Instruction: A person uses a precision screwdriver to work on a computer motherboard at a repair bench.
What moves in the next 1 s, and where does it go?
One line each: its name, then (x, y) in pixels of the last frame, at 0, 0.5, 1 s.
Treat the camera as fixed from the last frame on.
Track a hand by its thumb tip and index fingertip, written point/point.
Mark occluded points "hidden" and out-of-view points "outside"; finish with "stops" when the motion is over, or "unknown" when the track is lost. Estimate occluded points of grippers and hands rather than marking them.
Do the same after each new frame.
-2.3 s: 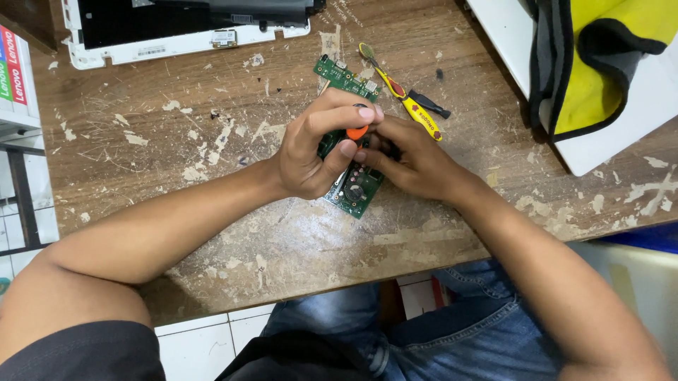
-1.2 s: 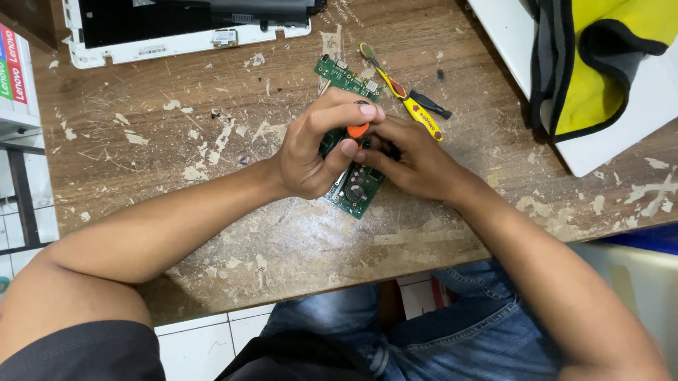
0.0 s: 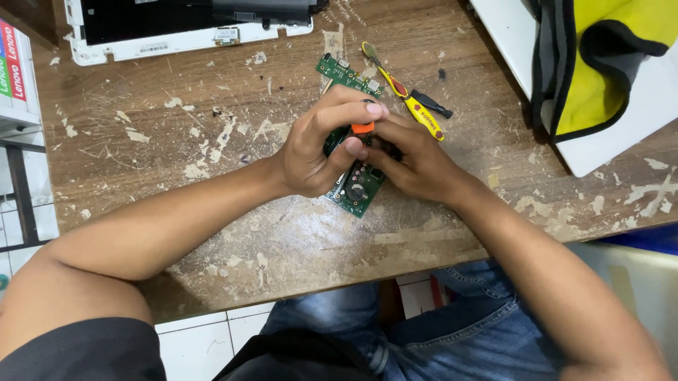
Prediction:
right hand: (356, 151)/(352, 142) (356, 151)/(367, 152) (356, 151)/(361, 151)

